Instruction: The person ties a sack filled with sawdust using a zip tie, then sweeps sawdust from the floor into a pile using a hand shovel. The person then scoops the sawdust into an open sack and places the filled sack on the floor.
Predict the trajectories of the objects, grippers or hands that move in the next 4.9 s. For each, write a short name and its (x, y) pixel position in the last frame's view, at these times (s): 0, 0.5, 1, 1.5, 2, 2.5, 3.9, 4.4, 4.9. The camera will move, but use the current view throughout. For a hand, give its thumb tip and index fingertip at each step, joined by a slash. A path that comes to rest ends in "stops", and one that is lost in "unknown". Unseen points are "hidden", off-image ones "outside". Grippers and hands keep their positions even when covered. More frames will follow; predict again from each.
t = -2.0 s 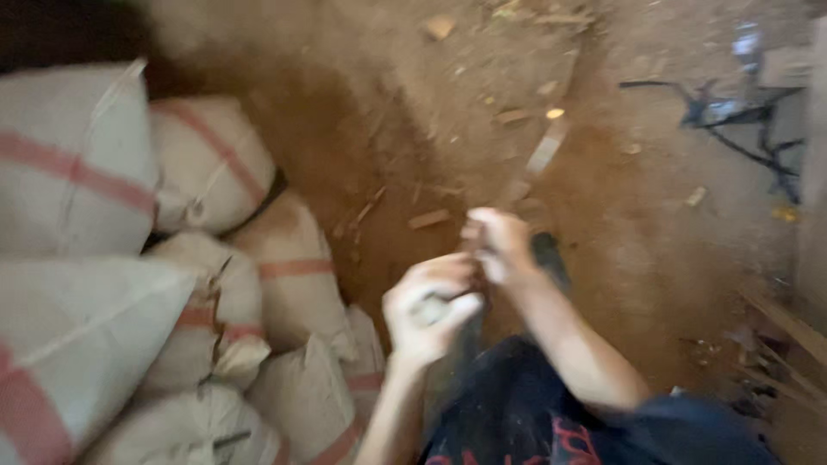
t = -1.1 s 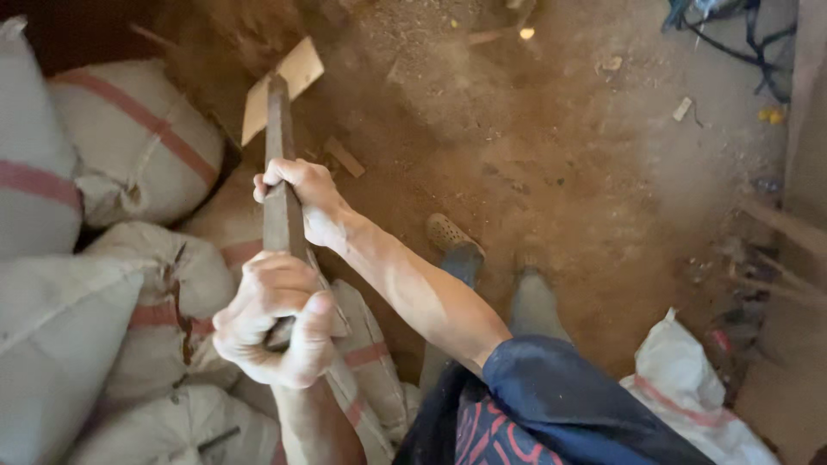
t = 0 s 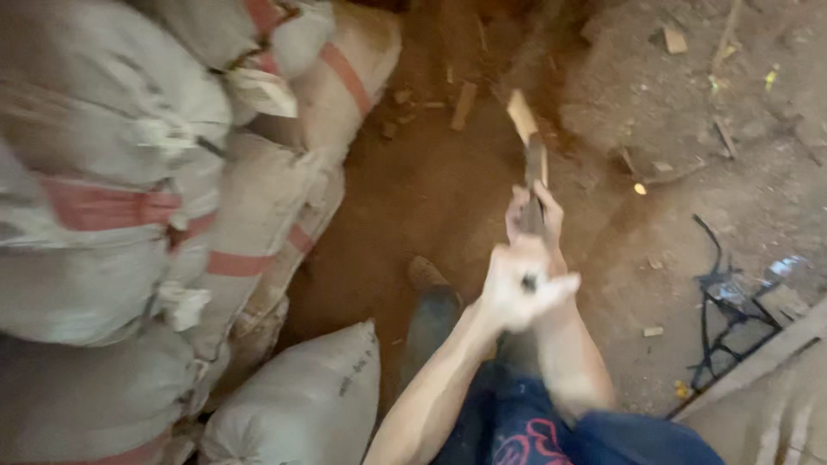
wooden-handled shovel with white blade: (534, 155) (340, 191) (393, 113) (427, 13) outside (389, 64) (486, 46) (455, 129) (559, 188)
left hand: (573, 280)/(536, 286) (427, 185)/(411, 185) (493, 70)/(487, 69) outside outside (489, 44)/(486, 37) (489, 103)/(461, 100) (493, 129)/(457, 151) (645, 31)/(606, 59)
right hand: (555, 188)/(531, 194) (380, 197)/(376, 207) (428, 115)/(427, 123) (463, 25)/(463, 31) outside (419, 92)/(420, 98) (473, 97)/(467, 92) (485, 154)/(468, 163) (642, 322)/(639, 332)

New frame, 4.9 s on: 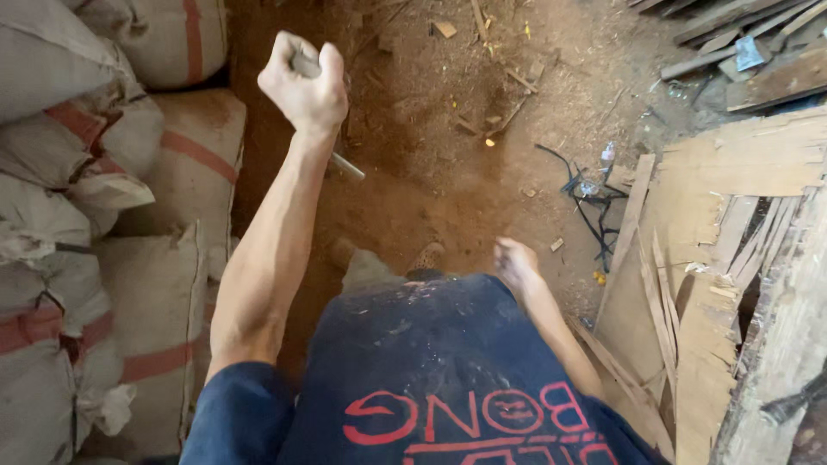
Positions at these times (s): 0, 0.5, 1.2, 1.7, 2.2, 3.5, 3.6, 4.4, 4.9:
wooden-handled shovel with white blade: (339, 158) (350, 58) (343, 59) stops
left hand: (323, 47)/(312, 70) outside (545, 89)/(526, 92) outside outside outside outside outside outside
right hand: (501, 237)/(502, 245) (548, 271)/(548, 273) (669, 134)/(670, 136) (720, 7)/(719, 10) outside outside outside outside outside

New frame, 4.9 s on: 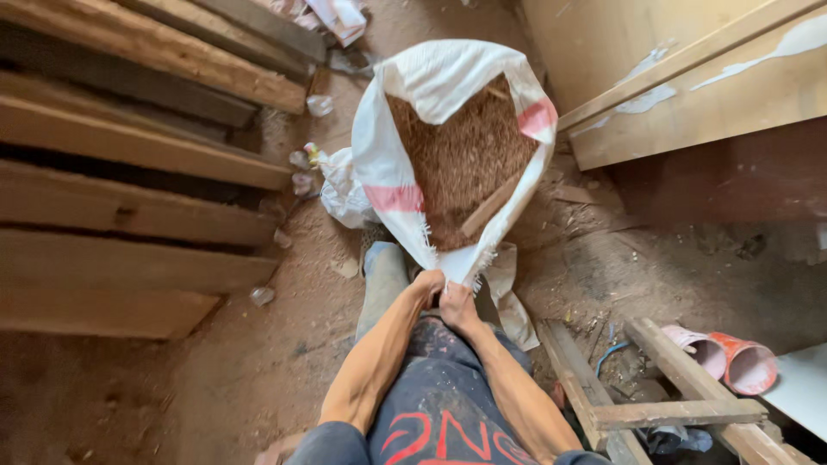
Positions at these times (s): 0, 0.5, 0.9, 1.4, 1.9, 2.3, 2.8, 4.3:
open white sack of sawdust with red stripe: (452, 152) (380, 176) (346, 247) (312, 351) (267, 439) outside (163, 450) (151, 461)
left hand: (459, 280)/(452, 286) (392, 273)/(403, 281) (338, 337)/(346, 343) (278, 433)/(290, 438) outside outside outside outside
right hand: (448, 288)/(443, 286) (378, 295)/(375, 302) (314, 371)/(314, 370) (245, 454)/(247, 443) outside outside outside outside

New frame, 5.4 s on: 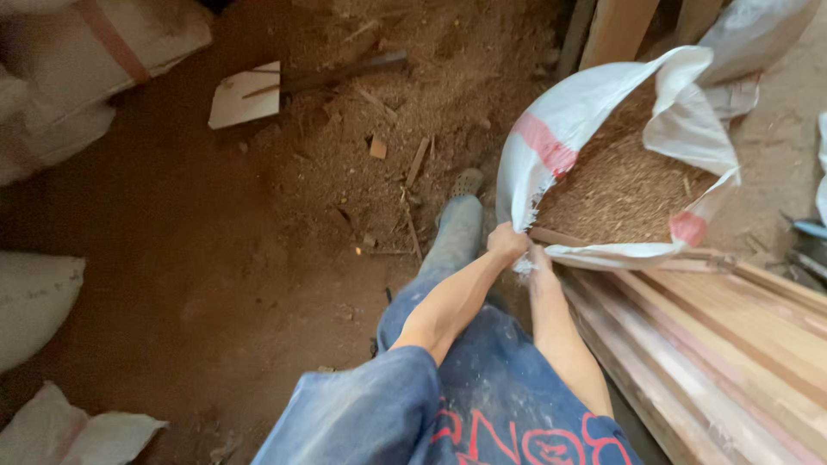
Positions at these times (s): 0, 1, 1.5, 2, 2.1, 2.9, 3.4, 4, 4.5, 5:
open white sack of sawdust with red stripe: (614, 174) (600, 223) (480, 237) (472, 236) (467, 241) (471, 299) (461, 317) (357, 383) (264, 423) (267, 394)
left hand: (522, 235)/(518, 231) (531, 314)/(523, 312) (432, 335)/(420, 337) (396, 336)/(397, 331) (377, 330)/(374, 330) (494, 287)/(514, 230) (484, 252)/(465, 254) (306, 329)/(283, 333) (228, 341)/(214, 354) (234, 329)/(221, 336)
right hand: (522, 225)/(513, 230) (529, 308)/(524, 307) (433, 322)/(433, 320) (411, 325)/(408, 325) (394, 325)/(392, 324) (389, 363)/(386, 364) (392, 360)/(390, 362) (308, 389)/(309, 388) (204, 457)/(200, 453) (217, 431)/(217, 432)

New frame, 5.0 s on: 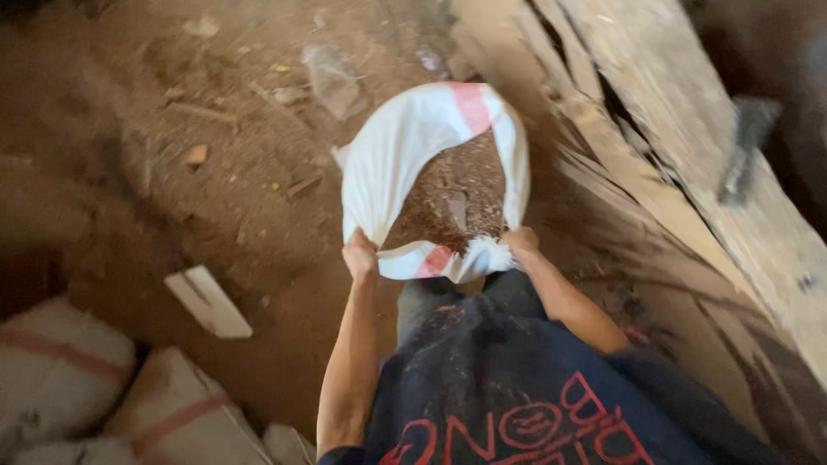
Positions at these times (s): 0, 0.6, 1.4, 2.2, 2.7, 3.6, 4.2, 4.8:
open white sack of sawdust with red stripe: (435, 183) (463, 217) (507, 286) (507, 293) (505, 277) (530, 292) (533, 308) (527, 291)
left hand: (356, 228)/(371, 243) (352, 277)/(363, 291) (465, 344)/(427, 333) (435, 332)/(431, 336) (424, 319)/(407, 330) (472, 350)/(452, 346) (582, 363)/(576, 353) (449, 309)/(440, 292)
right hand: (500, 236)/(505, 239) (533, 269)/(536, 268) (576, 323)/(580, 332) (595, 330)/(595, 337) (585, 288)/(583, 295) (657, 298)/(657, 303) (638, 340)/(629, 328) (597, 343)/(594, 332)

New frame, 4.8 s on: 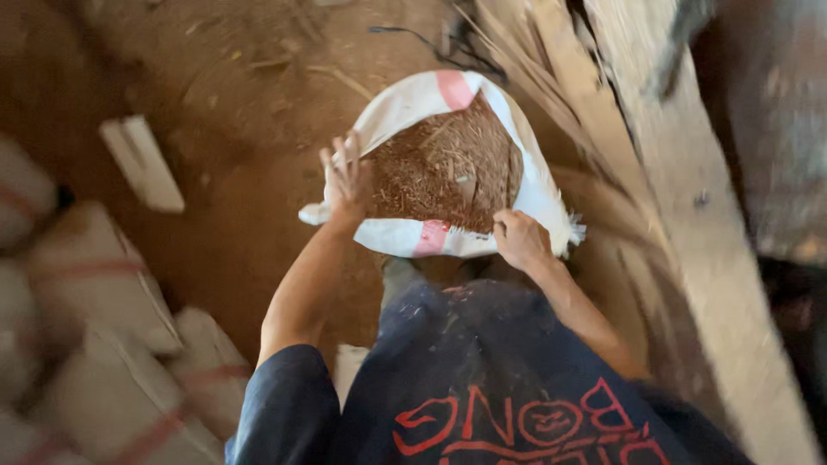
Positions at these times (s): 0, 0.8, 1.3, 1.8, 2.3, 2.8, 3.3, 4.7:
wooden-handled shovel with white blade: (127, 129) (127, 129) (127, 129) (127, 129) (127, 129) (127, 129) (124, 123) (14, 213)
open white sack of sawdust with red stripe: (442, 168) (432, 164) (422, 192) (415, 221) (522, 149) stops
left hand: (363, 177)/(358, 159) (323, 172)/(298, 152) (316, 201)/(289, 200) (302, 369)/(295, 361) (222, 355)/(234, 347) (141, 257)/(158, 258) (153, 188)/(170, 190) (85, 228)/(89, 216)
right hand: (496, 229)/(496, 219) (518, 236)/(546, 227) (550, 237)/(571, 227) (404, 252)/(392, 244) (278, 275)/(273, 264) (155, 169)/(161, 170) (147, 132)/(160, 114) (104, 265)/(119, 235)

